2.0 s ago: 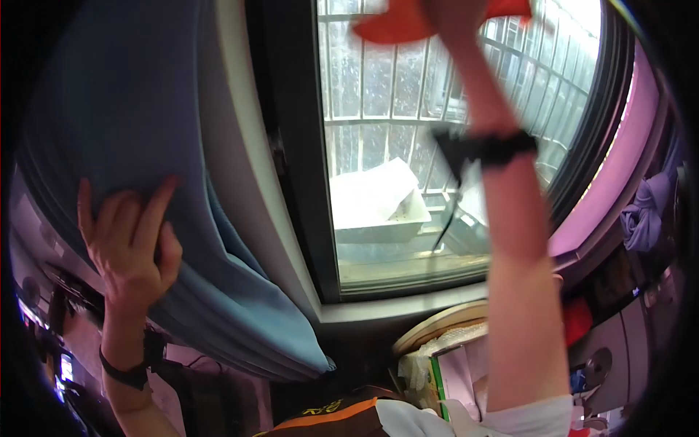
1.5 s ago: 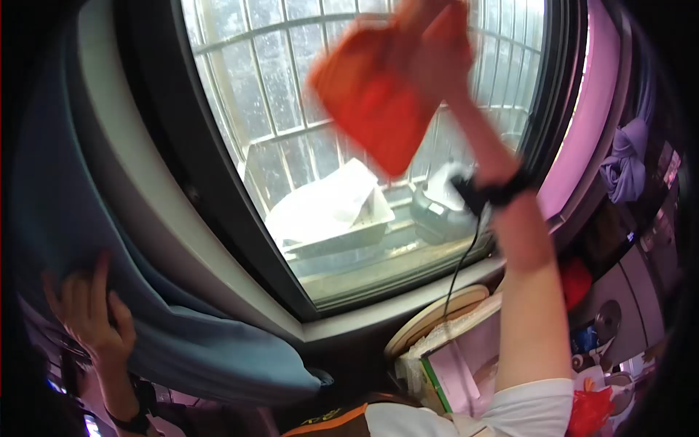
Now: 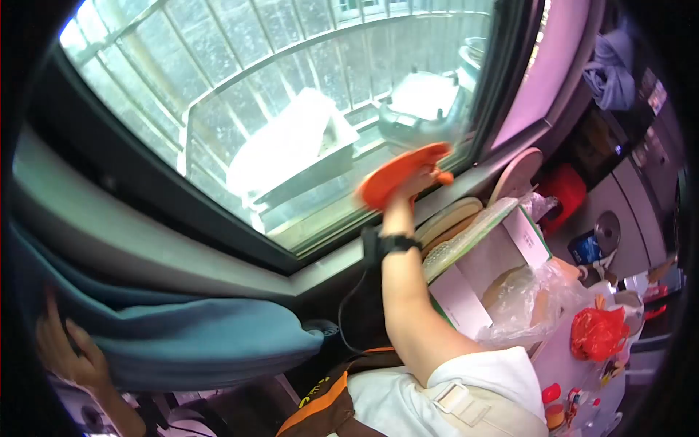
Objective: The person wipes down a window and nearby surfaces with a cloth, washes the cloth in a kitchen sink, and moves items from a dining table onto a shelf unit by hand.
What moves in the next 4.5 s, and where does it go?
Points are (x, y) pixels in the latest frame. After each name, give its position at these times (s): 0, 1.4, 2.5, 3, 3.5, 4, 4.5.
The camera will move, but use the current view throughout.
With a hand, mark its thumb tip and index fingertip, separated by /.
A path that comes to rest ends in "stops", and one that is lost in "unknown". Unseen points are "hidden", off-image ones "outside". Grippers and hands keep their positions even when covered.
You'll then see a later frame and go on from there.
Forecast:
orange cleaning cloth: (402, 175) outside (243, 301) hidden hidden hidden (498, 60)
long blue pleated curtain: (164, 339) (170, 313) (78, 350) hidden hidden hidden (190, 332)
left hand: (60, 318)/(47, 293) (65, 316)/(55, 293) (62, 320)/(49, 292) (70, 325)/(51, 300) (71, 331)/(55, 306) (59, 319)/(51, 291) (59, 314)/(48, 298)
right hand: (388, 150)/(398, 144) outside (212, 261)/(206, 254) unknown

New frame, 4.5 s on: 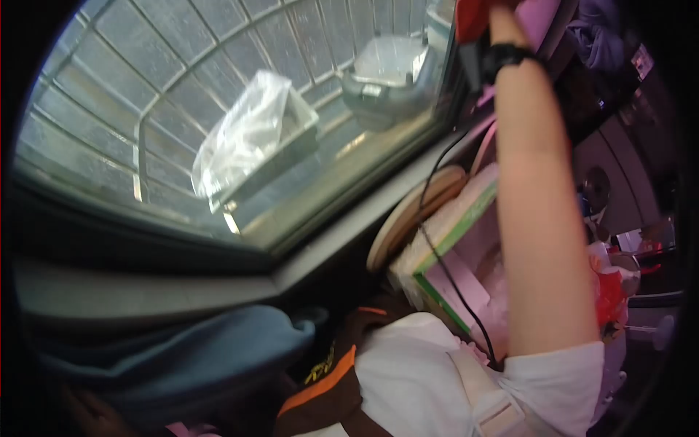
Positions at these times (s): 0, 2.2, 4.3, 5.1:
orange cleaning cloth: (475, 16) hidden (50, 324) (323, 388)
long blue pleated curtain: (180, 361) hidden (250, 116) outside

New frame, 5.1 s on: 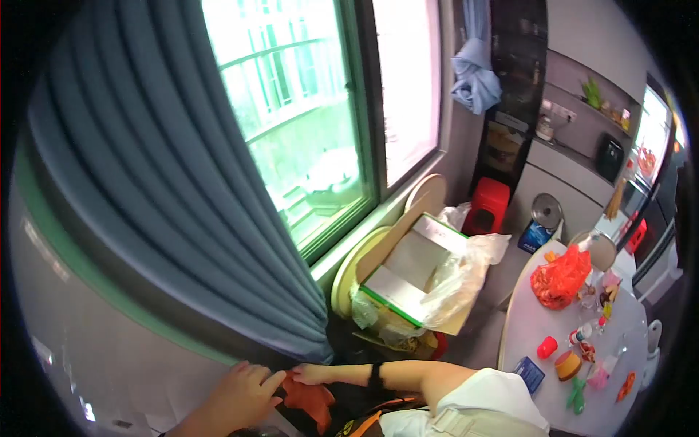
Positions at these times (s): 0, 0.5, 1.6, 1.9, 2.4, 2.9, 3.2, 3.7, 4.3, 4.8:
orange cleaning cloth: (309, 400) (475, 298) (502, 316) (515, 342) (508, 375) (389, 424) outside (232, 396) (267, 432) (246, 407)
left hand: (281, 402)/(283, 375) (476, 319)/(478, 299) (497, 311)/(507, 306) (509, 343)/(516, 334) (505, 393)/(506, 372) outside outside outside outside outside
right hand: (296, 375)/(291, 375) (481, 290)/(469, 280) outside/(467, 430) (548, 359)/(542, 354) (527, 363)/(504, 367) (385, 415)/(377, 415) outside (236, 414)/(223, 405) (278, 436)/outside (255, 423)/(244, 417)

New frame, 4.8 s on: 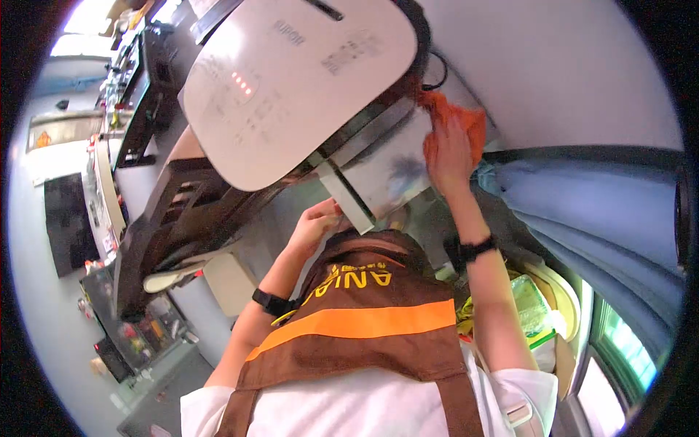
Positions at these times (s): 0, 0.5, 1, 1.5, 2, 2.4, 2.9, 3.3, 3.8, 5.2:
orange cleaning cloth: (457, 129) (357, 199) (289, 179) (256, 135) (288, 125) (323, 196) (335, 185) (284, 110) (315, 139) (342, 141)
left hand: (333, 214)/(339, 197) (309, 238)/(312, 219) (264, 260)/(265, 242) (227, 271)/(229, 261) (229, 283)/(231, 275) (250, 289)/(254, 282) (277, 287)/(277, 280) (310, 277)/(311, 271) (321, 277)/(327, 270) (302, 275)/(309, 264)
right hand: (428, 137)/(436, 118) (359, 229)/(345, 214) (287, 191)/(275, 173) (247, 139)/(244, 127) (287, 142)/(293, 139) (305, 172)/(301, 163) (328, 187)/(328, 185) (282, 123)/(282, 115) (315, 145)/(312, 141) (340, 146)/(340, 143)

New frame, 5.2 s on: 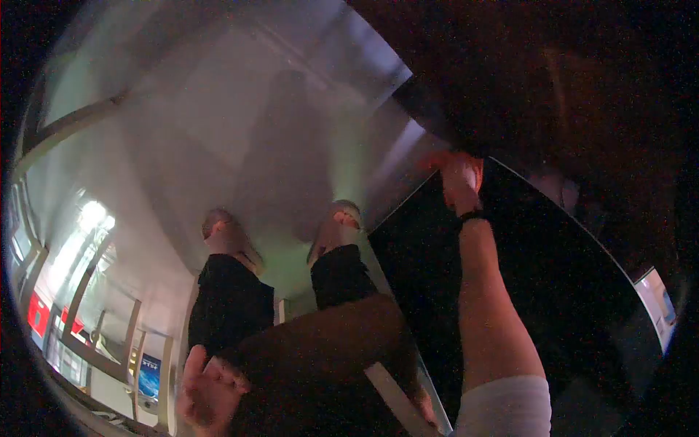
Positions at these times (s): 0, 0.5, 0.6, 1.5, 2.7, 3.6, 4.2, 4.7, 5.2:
orange cleaning cloth: (459, 169) (536, 185) (566, 220) hidden outside outside outside outside outside
left hand: (180, 393)/(195, 338) (219, 396)/(240, 354) (226, 398)/(244, 362) unknown
right hand: (448, 164)/(449, 158) (529, 184)/(531, 174) (557, 220)/(563, 202) unknown

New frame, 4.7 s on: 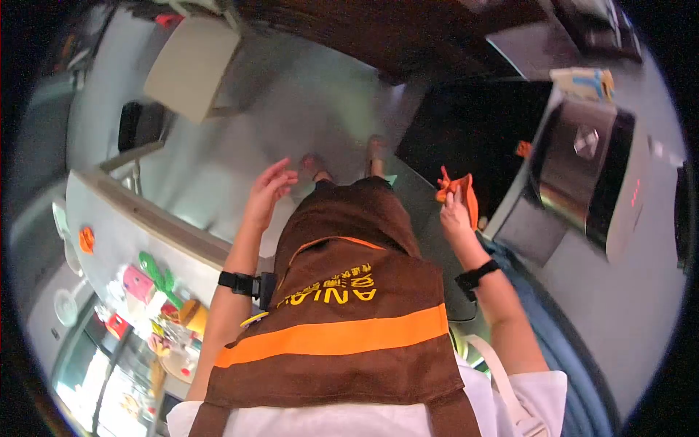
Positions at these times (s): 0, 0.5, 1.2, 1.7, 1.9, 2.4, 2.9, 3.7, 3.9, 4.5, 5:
orange cleaning cloth: (460, 197) (401, 133) (156, 122) (96, 229) (91, 252) (94, 236) (60, 158) (59, 74) (47, 97) (35, 125) (38, 172)
left hand: (285, 171)/(287, 159) (235, 212)/(231, 195) (169, 256)/(165, 249) (138, 293)/(135, 291) (128, 290)/(128, 289) (95, 247)/(99, 249) (81, 236)/(83, 235) (79, 172)/(78, 199) (78, 173)/(77, 200) unknown
right hand: (440, 207)/(443, 193) (386, 136)/(385, 132) (139, 116)/(141, 116) (85, 230)/(90, 229) (86, 255)/(87, 254) (93, 224)/(97, 238) (61, 156)/(60, 162) (55, 75)/(56, 76) unknown

